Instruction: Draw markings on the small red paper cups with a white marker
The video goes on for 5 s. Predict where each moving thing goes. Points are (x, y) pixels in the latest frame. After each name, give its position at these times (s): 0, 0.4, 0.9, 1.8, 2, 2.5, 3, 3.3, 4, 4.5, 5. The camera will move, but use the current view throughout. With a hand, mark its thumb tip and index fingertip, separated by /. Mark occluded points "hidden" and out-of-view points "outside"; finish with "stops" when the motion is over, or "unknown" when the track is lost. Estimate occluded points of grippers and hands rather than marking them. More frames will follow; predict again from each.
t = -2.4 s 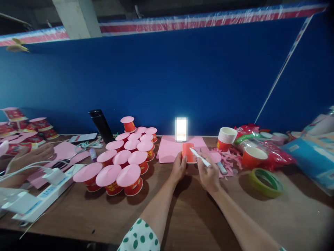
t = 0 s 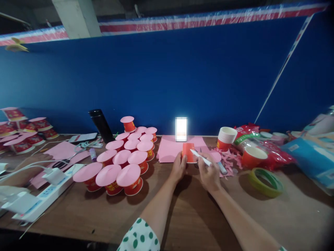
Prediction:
small red paper cup: (189, 153) (189, 153) (189, 153) (189, 153) (188, 153) (188, 152) (182, 148) (181, 148) stops
white marker: (202, 158) (203, 158) (202, 158) (201, 159) (203, 159) (205, 159) (201, 157) (198, 158) (196, 159) (193, 159) (192, 160)
left hand: (187, 154)/(188, 152) (186, 154)/(188, 152) (187, 154)/(188, 152) (187, 155)/(188, 151) (186, 154)/(188, 151) (186, 155)/(187, 151) (176, 150)/(182, 149) (174, 149)/(182, 148) (173, 149)/(180, 148) (182, 154)/(179, 153) (181, 154)/(178, 152)
right hand: (200, 158)/(198, 154) (202, 157)/(199, 154) (200, 157)/(198, 154) (200, 158)/(197, 156) (201, 158)/(198, 156) (205, 157)/(201, 155) (198, 158)/(196, 151) (196, 160)/(193, 152) (193, 161)/(190, 153) (191, 162)/(187, 155) (191, 162)/(186, 155)

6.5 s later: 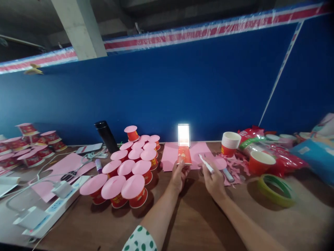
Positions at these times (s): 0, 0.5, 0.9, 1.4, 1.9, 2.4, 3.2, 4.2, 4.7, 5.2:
white marker: (207, 164) (209, 164) (203, 165) (202, 168) stops
right hand: (204, 165)/(201, 158) (209, 162)/(203, 167) (203, 165)/(198, 160) (201, 168)/(196, 163) (201, 169)/(195, 164) stops

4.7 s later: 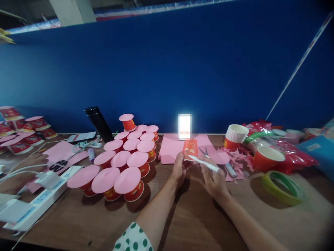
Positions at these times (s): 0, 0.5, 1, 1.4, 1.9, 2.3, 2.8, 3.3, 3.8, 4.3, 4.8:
white marker: (205, 164) (204, 164) (204, 164) (202, 166) (203, 166) (203, 165) (211, 163) (206, 167) stops
right hand: (203, 164)/(197, 159) (203, 165)/(197, 160) (202, 165)/(196, 159) (201, 167)/(194, 161) (201, 167)/(196, 161) (201, 166)/(196, 161) (207, 162)/(205, 158) (202, 166)/(199, 162) stops

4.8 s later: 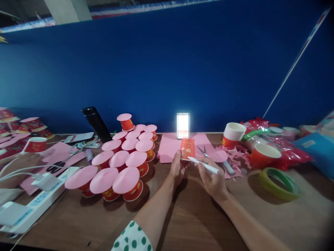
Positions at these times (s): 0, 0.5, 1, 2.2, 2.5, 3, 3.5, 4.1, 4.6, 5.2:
right hand: (200, 163)/(197, 162) (200, 163)/(197, 163) (200, 164)/(198, 165) (202, 162)/(200, 163) (202, 163)/(200, 165) (205, 161)/(202, 163) stops

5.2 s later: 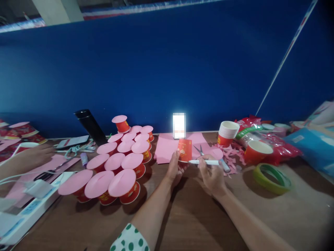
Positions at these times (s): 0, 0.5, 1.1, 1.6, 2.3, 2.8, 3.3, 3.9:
left hand: (177, 150)/(182, 150) (182, 152)/(185, 152) (183, 153)/(186, 153) (182, 153)/(185, 152) (183, 153)/(186, 152) (183, 152)/(186, 152) (181, 152)/(186, 151) (186, 154)/(187, 151)

